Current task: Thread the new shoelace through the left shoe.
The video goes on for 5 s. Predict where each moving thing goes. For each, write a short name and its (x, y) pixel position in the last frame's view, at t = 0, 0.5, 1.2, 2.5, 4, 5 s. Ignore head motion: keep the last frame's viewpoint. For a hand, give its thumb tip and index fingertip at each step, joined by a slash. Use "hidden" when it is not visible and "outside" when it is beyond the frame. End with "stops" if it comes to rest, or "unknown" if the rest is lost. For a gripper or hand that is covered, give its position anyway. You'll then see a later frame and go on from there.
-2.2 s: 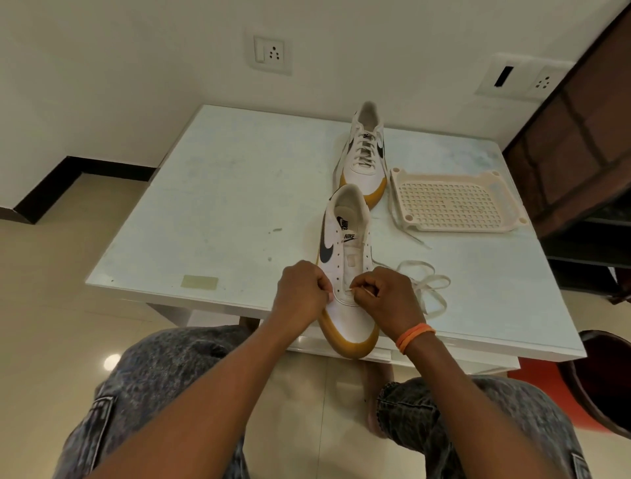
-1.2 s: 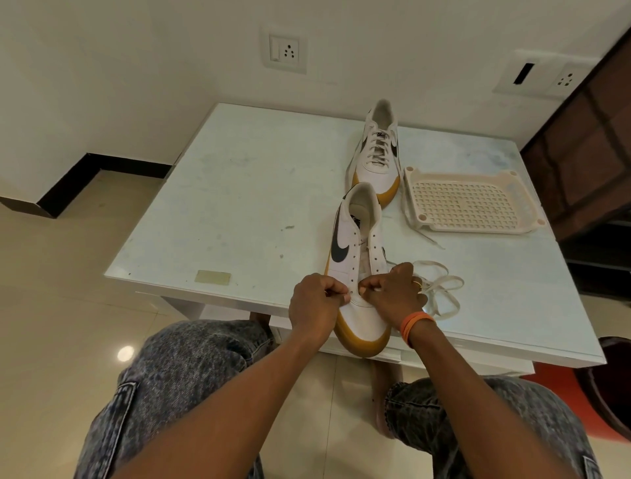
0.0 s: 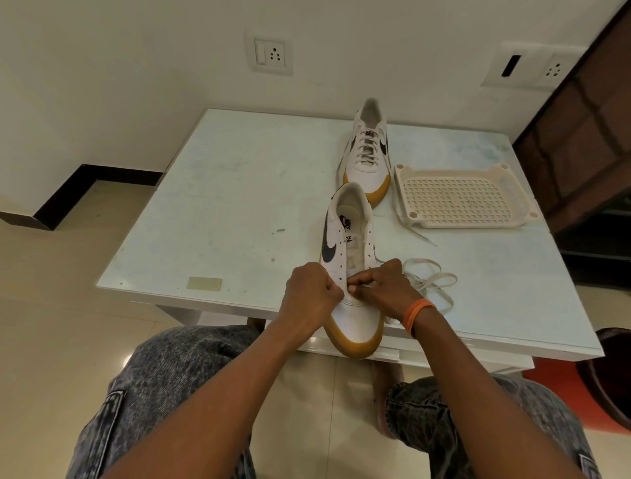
white flat shoelace: (429, 281) (323, 282) (354, 286) (302, 265) (294, 275) (380, 237)
left hand: (334, 289)/(328, 302) (222, 234)/(216, 240) (344, 287)/(328, 284) (241, 223)/(231, 224) (262, 263)/(253, 255) (343, 228)/(342, 204)
right hand: (342, 291)/(338, 286) (360, 291)/(350, 277) (360, 282)/(349, 273) (356, 284)/(352, 278) (357, 285)/(351, 279) (452, 222)/(435, 217)

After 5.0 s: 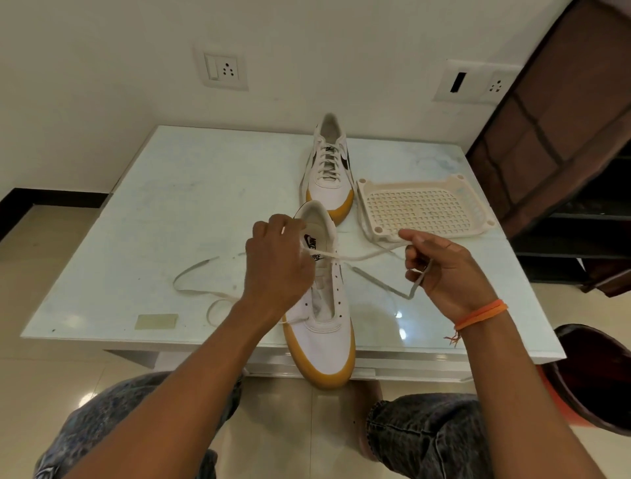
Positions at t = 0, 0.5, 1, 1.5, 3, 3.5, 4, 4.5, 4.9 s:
white flat shoelace: (345, 259) (349, 266) (289, 229) (266, 245) (232, 289) stops
left hand: (306, 252)/(304, 226) (352, 265)/(350, 268) (242, 201)/(241, 219) (219, 216)/(212, 213) (322, 320)/(321, 307) (327, 313)/(333, 299) (330, 305)/(334, 297) (334, 313)/(328, 280) (335, 312)/(327, 291)
right hand: (416, 239)/(399, 235) (359, 263)/(342, 259) (377, 257)/(367, 260) (372, 257)/(364, 258) (344, 294)/(343, 294) (348, 309)/(345, 308) (350, 322)/(347, 311) stops

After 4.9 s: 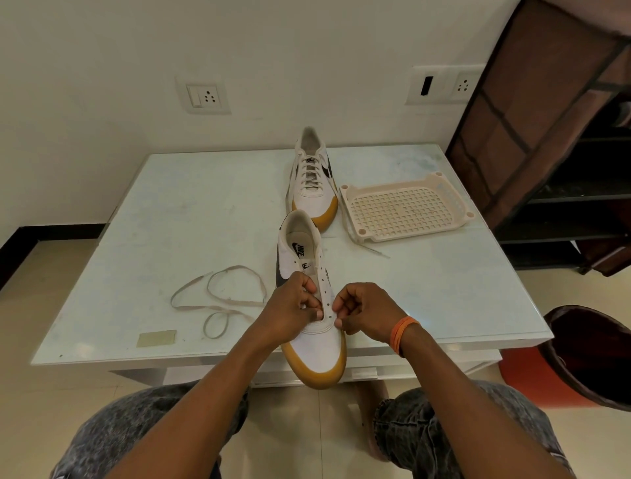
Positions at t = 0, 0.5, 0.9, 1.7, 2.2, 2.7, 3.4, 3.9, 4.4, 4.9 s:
white flat shoelace: (225, 300) (224, 300) (221, 302) (224, 306) (243, 310) (295, 307) (302, 312) (312, 317) (311, 316) (331, 315)
left hand: (323, 313)/(314, 293) (325, 315)/(317, 296) (324, 318)/(322, 301) (321, 332)/(305, 307) (320, 350)/(308, 329) (320, 348)/(309, 325) stops
right hand: (339, 324)/(336, 312) (339, 325)/(338, 313) (337, 325)/(336, 311) (351, 306)/(352, 314) (347, 304)/(349, 321) (401, 287)/(400, 290) (392, 293)/(393, 298) (346, 306)/(350, 315) (332, 314)/(337, 321) (369, 294)/(369, 305)

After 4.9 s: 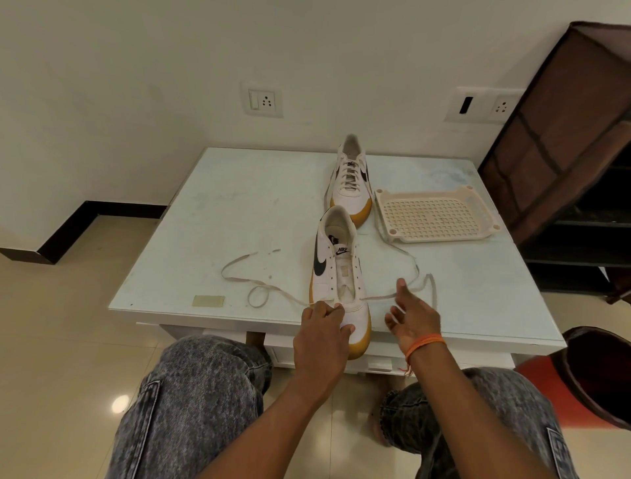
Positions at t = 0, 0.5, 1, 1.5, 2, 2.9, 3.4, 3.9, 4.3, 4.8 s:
white flat shoelace: (360, 298) (363, 299) (349, 301) (351, 302) (365, 297) (412, 323) (362, 283) (358, 279) (342, 281) (349, 278)
left hand: (349, 319)/(340, 301) (351, 319)/(340, 300) (329, 298)/(326, 287) (335, 298)/(329, 302) (324, 295)/(321, 305) (405, 336)/(405, 320) (361, 250)/(373, 258) (331, 242)/(341, 242) (356, 259)/(347, 264) (328, 266)/(329, 264)
right hand: (396, 284)/(394, 293) (395, 287)/(395, 294) (361, 299)/(365, 293) (366, 294)/(365, 294) (409, 280)/(397, 283) (471, 195)/(455, 199) (367, 298)/(364, 319) (404, 286)/(408, 280) (345, 278)/(349, 260) (360, 277)/(358, 272)

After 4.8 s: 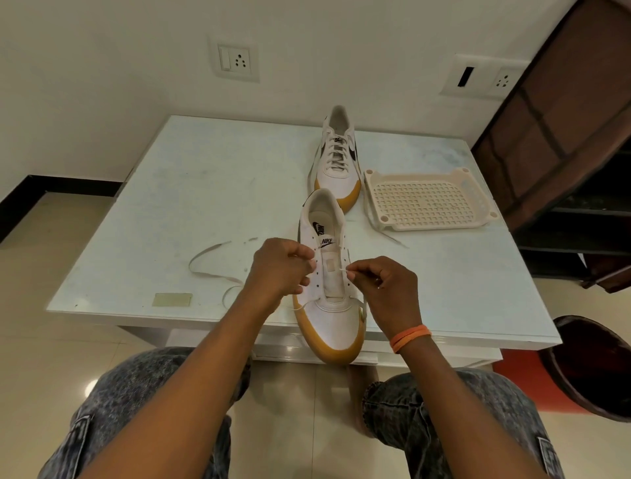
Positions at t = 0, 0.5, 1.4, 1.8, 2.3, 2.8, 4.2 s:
white flat shoelace: (337, 275) (323, 288) (301, 278) (313, 288) (316, 288) (320, 285) (307, 284)
left hand: (314, 261)/(315, 259) (313, 288)/(317, 286) (243, 239)/(258, 240) (302, 269)/(283, 291) (311, 270)/(297, 284) (308, 269)/(301, 282) (299, 263)/(276, 288)
right hand: (351, 273)/(348, 269) (333, 286)/(330, 286) (367, 280)/(340, 276) (329, 294)/(343, 291) (327, 289)/(340, 288) (357, 278)/(350, 279) (376, 276)/(332, 263)

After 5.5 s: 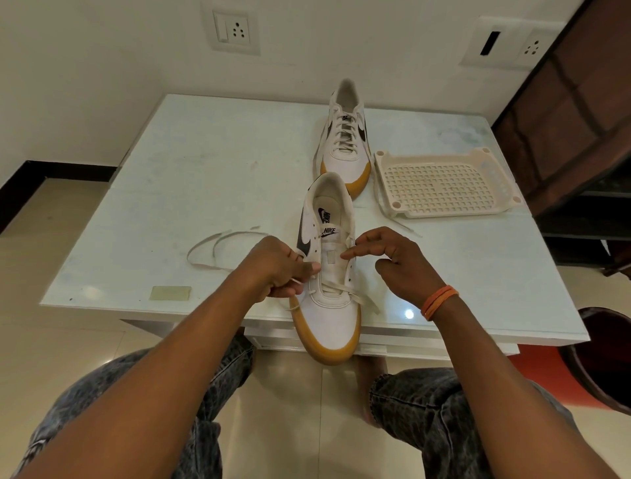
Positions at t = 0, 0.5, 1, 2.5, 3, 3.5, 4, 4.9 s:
white flat shoelace: (311, 277) (279, 255) (274, 249) (243, 260) (295, 281) (300, 276) (320, 275) (301, 274)
left hand: (317, 265)/(304, 271) (294, 245)/(269, 264) (316, 273)/(307, 274) (317, 299)/(300, 317) (287, 277)/(296, 287) (277, 258)/(291, 261) (294, 267)/(305, 264) (284, 236)/(282, 229)
right hand: (388, 267)/(345, 254) (387, 267)/(345, 256) (385, 267)/(345, 257) (341, 291)/(330, 268) (309, 302)/(310, 296) (361, 294)/(354, 293) (367, 280)/(359, 290) (317, 318)/(310, 320)

